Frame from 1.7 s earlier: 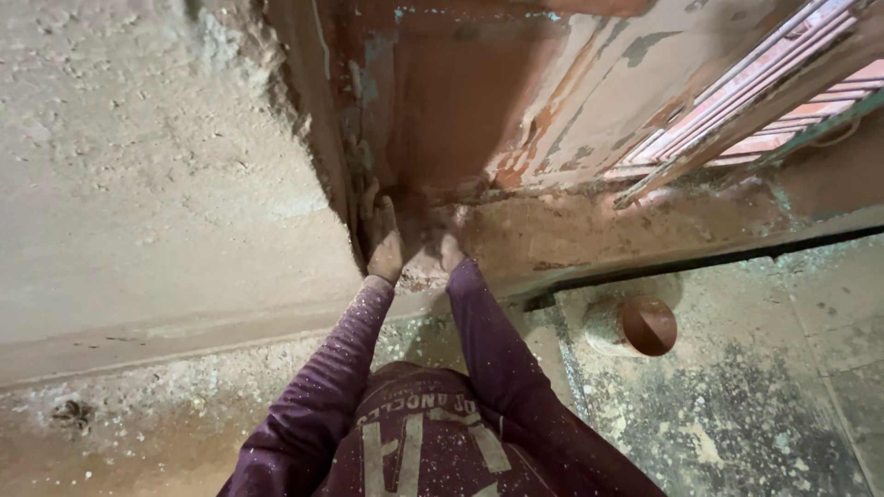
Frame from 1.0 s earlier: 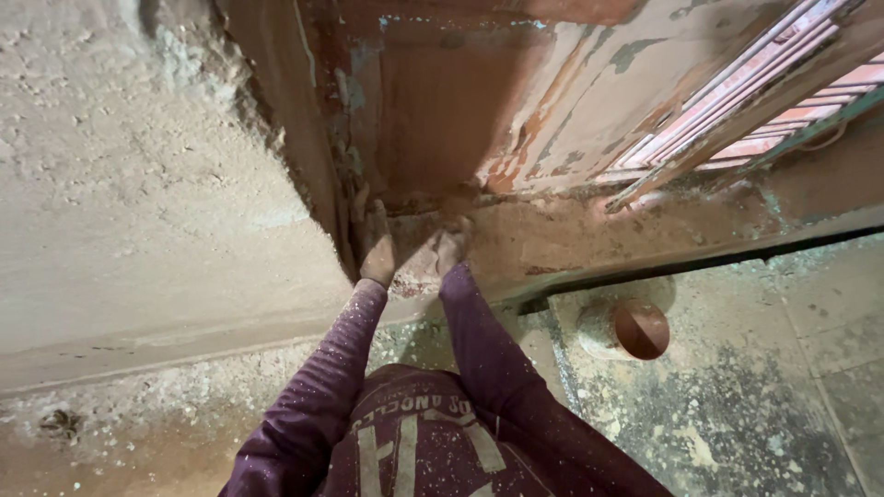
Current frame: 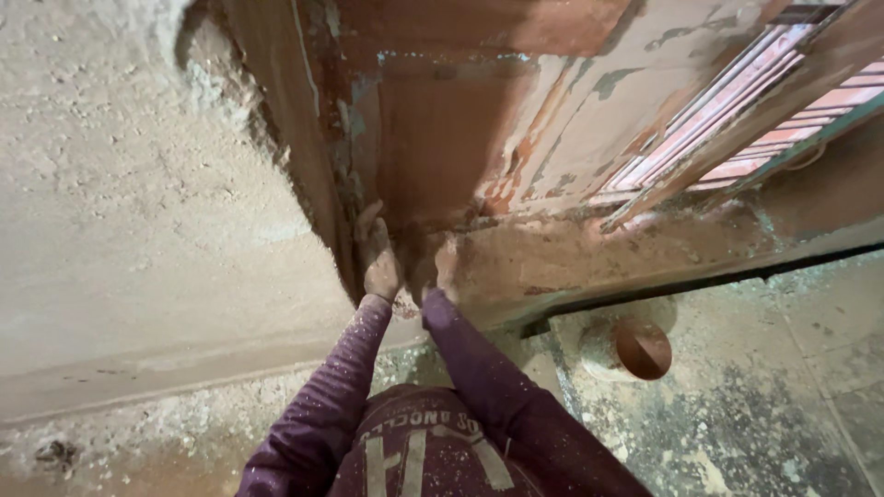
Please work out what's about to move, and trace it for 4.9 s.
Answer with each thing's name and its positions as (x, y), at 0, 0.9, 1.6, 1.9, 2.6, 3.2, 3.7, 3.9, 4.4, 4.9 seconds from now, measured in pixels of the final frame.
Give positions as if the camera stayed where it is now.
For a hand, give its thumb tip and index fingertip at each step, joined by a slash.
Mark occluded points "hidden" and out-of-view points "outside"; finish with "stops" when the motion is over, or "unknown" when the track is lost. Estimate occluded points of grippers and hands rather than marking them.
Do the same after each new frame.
wide paintbrush with yellow wooden handle: (418, 248) (409, 259) (413, 239) (454, 240) (455, 226) (415, 264) (423, 138) (401, 217) (405, 223) (399, 228)
left hand: (392, 244)/(384, 219) (400, 258)/(379, 225) (398, 257)/(374, 229) (382, 258)/(376, 226) (391, 252)/(392, 249) (388, 252)/(386, 234) (390, 249)/(395, 268) (392, 251)/(395, 242) (392, 252)/(388, 237) (394, 260)/(390, 244)
right hand: (405, 239)/(408, 227) (407, 250)/(408, 241) (405, 239)/(402, 228) (409, 232)/(407, 224) (450, 237)/(445, 232) (407, 242)/(408, 241) (415, 203)/(432, 173) (403, 238)/(412, 206) (401, 237)/(414, 206) (405, 242)/(412, 193)

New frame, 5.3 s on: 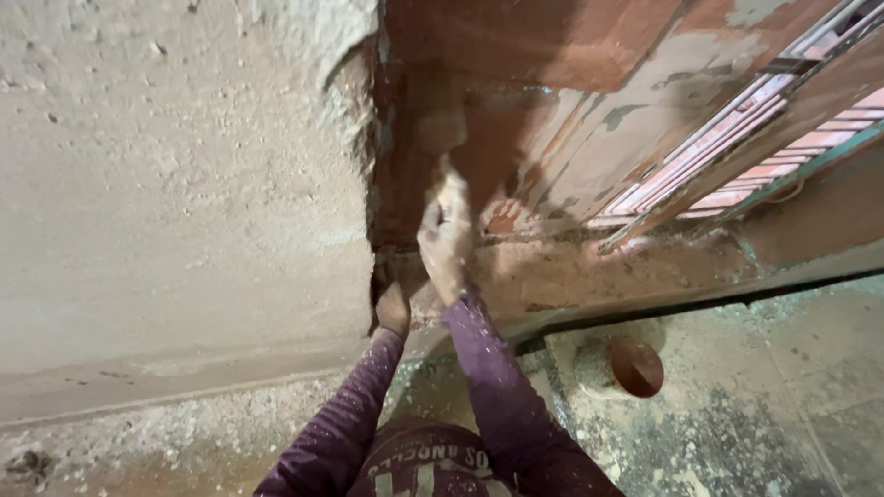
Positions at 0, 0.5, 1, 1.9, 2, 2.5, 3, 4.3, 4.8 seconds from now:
wide paintbrush with yellow wooden handle: (443, 145) (458, 135) (444, 142) (401, 275) (411, 232) (403, 242) (403, 251) (400, 252) (409, 233)
left hand: (400, 273)/(397, 252) (404, 273)/(404, 262) (396, 274)/(398, 272) (394, 279)/(396, 275) (392, 276)/(391, 265) (392, 279)/(400, 271) (386, 277)/(384, 267) (396, 275)/(396, 267) (392, 282)/(402, 278)
right hand: (427, 221)/(439, 188) (436, 218)/(444, 190) (435, 223)/(439, 202) (415, 257)/(420, 240) (420, 251)/(423, 233) (417, 254)/(419, 234) (415, 246)/(417, 244) (401, 266)/(412, 259) (399, 272)/(411, 252)

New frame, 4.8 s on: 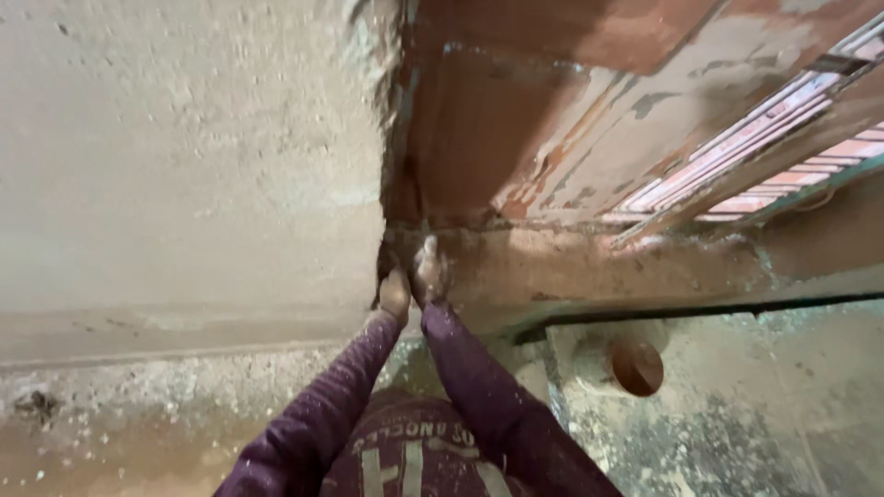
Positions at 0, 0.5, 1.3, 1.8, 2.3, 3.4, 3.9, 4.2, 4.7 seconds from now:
wide paintbrush with yellow wooden handle: (420, 210) (417, 241) (415, 222) (415, 226) (457, 106) (451, 124) (454, 143) (404, 255) (399, 257)
right hand: (407, 248)/(421, 229) (411, 253)/(420, 232) (411, 244)/(415, 239) (418, 253)/(422, 240) (448, 191)/(463, 166) (426, 223)/(446, 192) (425, 227)/(443, 201) (412, 249)/(422, 224) (405, 253)/(413, 227)

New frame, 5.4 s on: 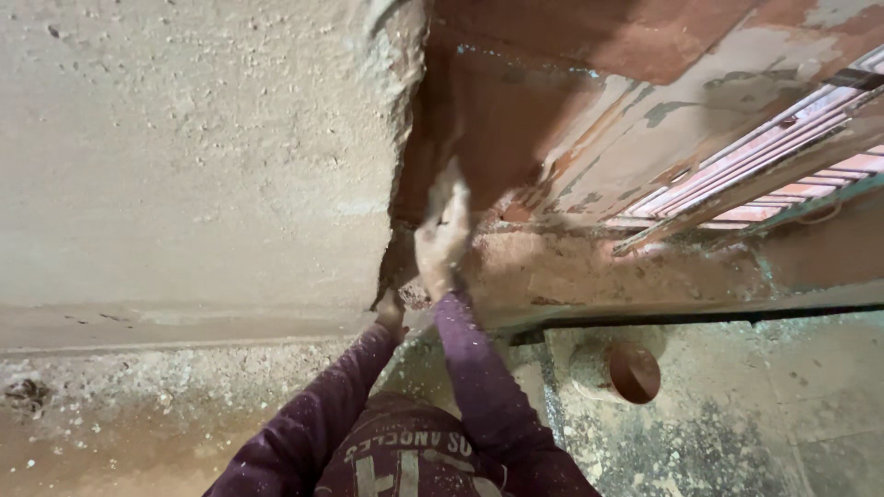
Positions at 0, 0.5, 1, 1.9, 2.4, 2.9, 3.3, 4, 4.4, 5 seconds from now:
wide paintbrush with yellow wooden handle: (445, 138) (417, 220) (414, 254) (511, 113) (479, 140) (473, 186) (465, 254) (486, 219) (479, 260) (475, 260)
left hand: (394, 268)/(411, 276) (398, 273)/(412, 279) (417, 260)/(412, 256) (399, 257)/(409, 249) (390, 263)/(401, 249) (389, 257)/(390, 239) (393, 248)/(403, 237) (403, 247)/(410, 237) (414, 242)/(420, 231) (418, 238)/(423, 230)
right hand: (435, 213)/(451, 183) (427, 247)/(435, 231) (425, 240)/(436, 223) (495, 204)/(507, 184) (474, 218)/(486, 198) (479, 219)/(485, 209) (484, 230)/(490, 217) (503, 227)/(509, 212) (498, 238)/(494, 229) (483, 240)/(483, 223)

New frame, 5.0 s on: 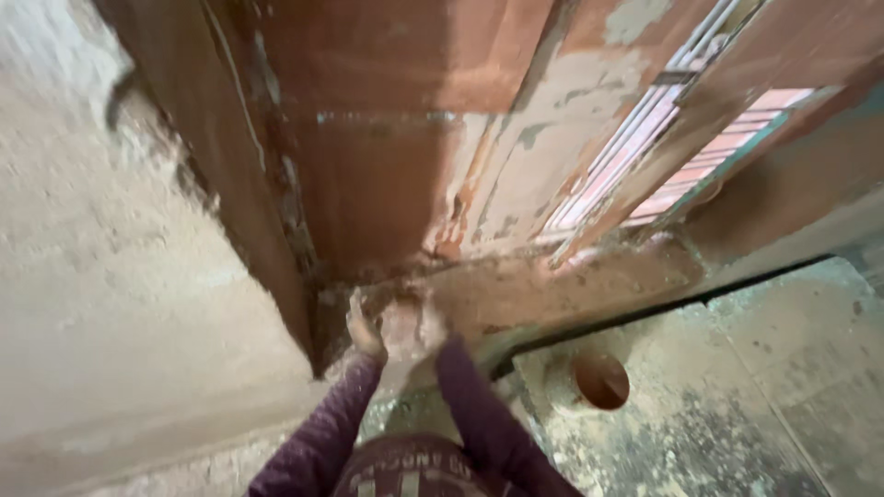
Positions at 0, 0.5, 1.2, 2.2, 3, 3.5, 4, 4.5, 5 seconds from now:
wide paintbrush with yellow wooden handle: (412, 304) (422, 316) (519, 453) (581, 491) (606, 399) (580, 389) (581, 394) (610, 390) (615, 422)
left hand: (352, 295)/(359, 286) (364, 323)/(370, 315) (456, 395)/(465, 390) (546, 437)/(548, 442) (602, 381)/(605, 392) (575, 365)/(573, 376) (569, 361)/(563, 362) (610, 372)/(589, 389) (635, 404)/(621, 419)
right hand: (414, 283)/(412, 267) (432, 337)/(429, 323) (518, 469)/(521, 461) outside (608, 409)/(614, 412) (592, 392)/(589, 383) (570, 399)/(570, 400) (614, 407)/(609, 390) (625, 464)/(621, 442)

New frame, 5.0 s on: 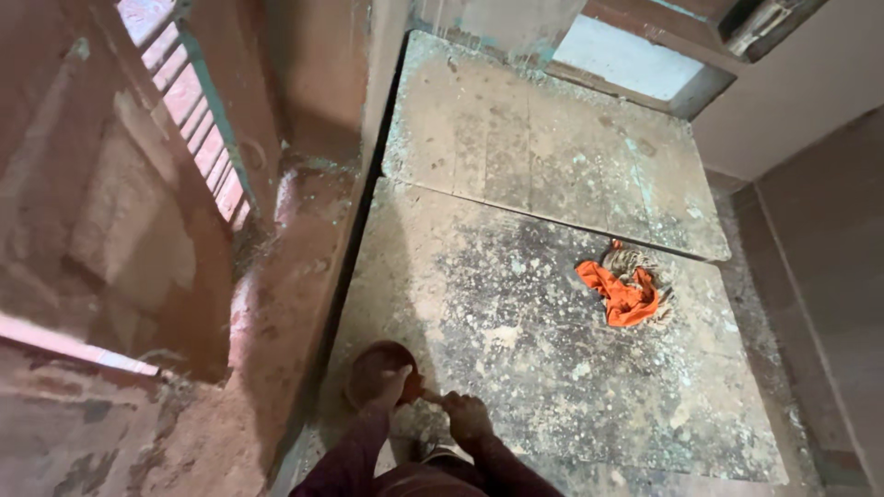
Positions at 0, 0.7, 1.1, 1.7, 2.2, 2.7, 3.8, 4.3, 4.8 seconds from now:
wide paintbrush with yellow wooden handle: (417, 392) (426, 393) (414, 391) (421, 408) (173, 470) outside outside outside outside
left hand: (414, 357)/(418, 373) (393, 353)/(388, 379) (381, 409)/(386, 417) (343, 472)/(349, 477) outside outside outside outside outside
right hand: (452, 413)/(435, 401) (467, 399)/(442, 392) (448, 378)/(436, 389) (463, 425)/(452, 421) outside outside outside outside outside

